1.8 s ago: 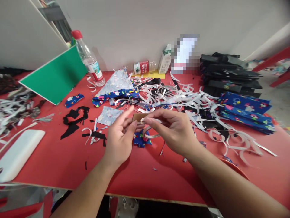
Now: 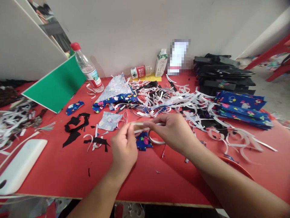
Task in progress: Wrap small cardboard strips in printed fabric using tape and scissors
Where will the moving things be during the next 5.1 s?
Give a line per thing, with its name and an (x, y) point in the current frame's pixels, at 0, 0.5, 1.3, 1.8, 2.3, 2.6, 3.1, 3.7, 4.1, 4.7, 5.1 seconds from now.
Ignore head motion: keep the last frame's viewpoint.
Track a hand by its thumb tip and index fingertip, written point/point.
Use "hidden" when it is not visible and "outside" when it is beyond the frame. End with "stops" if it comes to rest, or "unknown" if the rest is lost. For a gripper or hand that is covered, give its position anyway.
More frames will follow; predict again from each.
brown cardboard strip: (140, 127) (138, 127) (136, 128) (140, 130) (142, 133) (141, 134) (133, 138) (144, 133) (144, 136) (144, 137) (141, 128)
thin white tape roll: (157, 137) (160, 135) (158, 134) hidden hidden hidden (158, 128) hidden hidden hidden hidden
left hand: (135, 124)/(141, 127) (131, 123)/(138, 125) (126, 118)/(129, 123) (138, 130)/(142, 123) (138, 131)/(144, 131) (137, 128)/(144, 132) (133, 121)/(133, 124) (135, 123)/(137, 128) (140, 125)/(146, 129) (139, 128)/(146, 130) (131, 121)/(135, 125)
right hand: (144, 122)/(147, 130) (145, 120)/(150, 127) (144, 121)/(146, 129) (144, 127)/(141, 127) (144, 128)/(144, 128) (145, 125)/(144, 131) (165, 107)/(154, 92) (143, 125)/(143, 124) (145, 127)/(138, 129) (144, 127)/(141, 132) (148, 121)/(148, 124)

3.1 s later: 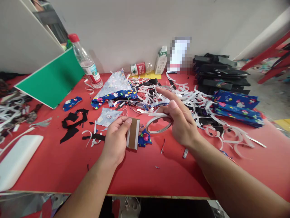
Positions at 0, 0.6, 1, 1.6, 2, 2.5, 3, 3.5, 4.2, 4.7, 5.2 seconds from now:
brown cardboard strip: (133, 134) (145, 129) (145, 132) (144, 132) (142, 124) (137, 110) (142, 128) (145, 132) (146, 132) (108, 110) (122, 113)
thin white tape roll: (159, 124) hidden hidden hidden hidden (162, 126) hidden hidden hidden (159, 127) (156, 130)
small blue printed fabric scrap: (145, 138) (145, 138) (145, 138) (145, 138) (145, 138) (145, 138) (145, 138) (145, 138) (145, 138) (145, 138) (145, 122)
left hand: (134, 117)/(134, 120) (136, 118)/(137, 124) (141, 121)/(147, 125) (140, 124)/(147, 126) (132, 117)/(136, 121) (126, 120)/(126, 118) (137, 120)/(143, 125) (138, 123)/(145, 126) (140, 125)/(147, 127) (95, 111)/(95, 115) (114, 114)/(112, 116)
right hand: (166, 103)/(156, 88) (144, 121)/(143, 120) (145, 123)/(139, 125) (145, 123)/(142, 128) (149, 117)/(149, 121) (153, 107)/(151, 102) (145, 122)/(141, 121) (143, 124)/(140, 125) (144, 124)/(144, 127) (149, 111)/(150, 114) (144, 119)/(145, 115)

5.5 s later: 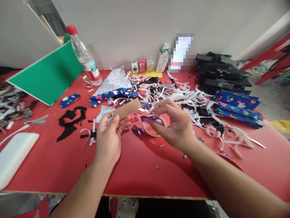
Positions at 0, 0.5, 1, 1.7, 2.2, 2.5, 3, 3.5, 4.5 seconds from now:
brown cardboard strip: (126, 109) hidden hidden (128, 118) (119, 109) (126, 117) (124, 121) (128, 119) (91, 142)
small blue printed fabric scrap: (150, 121) (144, 123) (146, 118) (131, 134) (155, 116) stops
large blue printed fabric sheet: (115, 87) (115, 87) (115, 87) (115, 87) (115, 87) (115, 87) (115, 81) (108, 30) (155, 15)
left hand: (121, 114)/(118, 113) (144, 122)/(145, 118) (139, 120)/(141, 117) (123, 114)/(126, 115) (114, 115)/(108, 109) (111, 125)/(105, 113) (105, 130)/(104, 121) (108, 125)/(107, 122) (122, 133)/(112, 107)
right hand: (147, 119)/(157, 120) (141, 119)/(153, 117) (142, 120)/(152, 107) (147, 144)/(139, 141) (182, 91)/(177, 93) (148, 48)/(149, 59) (106, 55)/(111, 54) outside unknown

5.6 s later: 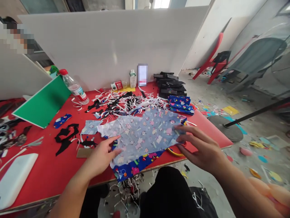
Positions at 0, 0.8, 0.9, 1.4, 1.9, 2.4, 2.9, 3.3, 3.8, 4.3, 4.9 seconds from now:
large blue printed fabric sheet: (140, 138) (135, 137) (134, 136) (134, 138) (136, 142) (136, 143) (135, 142) (136, 143) (133, 144) stops
scissors with yellow and red handles: (174, 151) (177, 150) (181, 148) (218, 209) (190, 201) (183, 195) (179, 187) (173, 178) (169, 166) (166, 159) (164, 148)
left hand: (123, 147)/(119, 136) (150, 155)/(149, 158) (149, 154)/(149, 158) (158, 166)/(159, 157) (156, 170)/(160, 172) (158, 172)/(158, 163) (157, 170)/(159, 166) (160, 177)/(162, 173) (162, 183)/(165, 182) (154, 175)/(162, 176) (159, 182)/(163, 190)
right hand: (176, 142)/(176, 143) (185, 150)/(175, 137) (195, 154)/(182, 139) outside/(209, 217) outside/(184, 215) (181, 193)/(178, 207) (173, 182)/(173, 197) (169, 171)/(162, 184) (163, 158)/(160, 173) (164, 154)/(164, 168) (159, 141)/(159, 154)

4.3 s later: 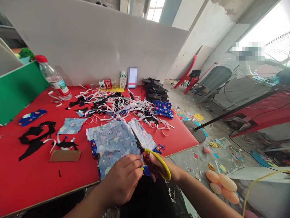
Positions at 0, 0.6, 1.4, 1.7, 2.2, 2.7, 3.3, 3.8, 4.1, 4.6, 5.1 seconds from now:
large blue printed fabric sheet: (116, 144) (117, 146) (111, 139) (102, 88) (92, 94) (94, 104) stops
medium blue printed fabric piece: hidden (139, 133) (139, 133) (139, 133) (139, 133) (140, 142) (117, 167) (113, 165) (112, 164) (109, 162) (114, 162)
scissors with yellow and red handles: (150, 157) (148, 147) (163, 127) (162, 130) (159, 131) stops
left hand: (138, 174)/(145, 174) (141, 181)/(145, 187) (113, 144)/(110, 144) (95, 49)/(91, 45) (113, 107)/(117, 99) (135, 128)/(134, 130) (112, 151)/(110, 136) unknown
right hand: (148, 153)/(146, 166) (144, 141)/(143, 154) (155, 127)/(158, 131) (158, 132)/(161, 131) (159, 132)/(160, 126) (157, 131)/(157, 126) (155, 131)/(155, 128) (170, 130)/(168, 130) (160, 135)/(159, 130) (122, 167)/(121, 161) (139, 155)/(140, 154)

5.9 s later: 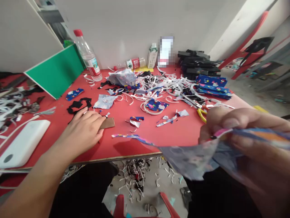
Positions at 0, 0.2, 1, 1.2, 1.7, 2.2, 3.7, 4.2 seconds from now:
brown cardboard strip: (106, 124) (101, 119) (156, 142) (156, 142) (145, 138) (147, 119) (144, 135) (143, 134)
medium blue printed fabric piece: (199, 156) (160, 165) (156, 136) (152, 136) (152, 148) (149, 146) (144, 144) (145, 145)
left hand: (102, 129)/(107, 122) (99, 123)/(102, 114) (159, 146)/(156, 155) (157, 143)/(156, 152) (159, 141)/(158, 143) (142, 129)/(141, 127) (136, 145)/(134, 124) (134, 144)/(139, 134)
right hand: (207, 130)/(212, 129) (162, 126)/(162, 130) (159, 122)/(145, 111) (163, 132)/(156, 119) (163, 146)/(155, 138) (148, 131)/(144, 121) (160, 144)/(146, 133) (158, 144)/(146, 130)

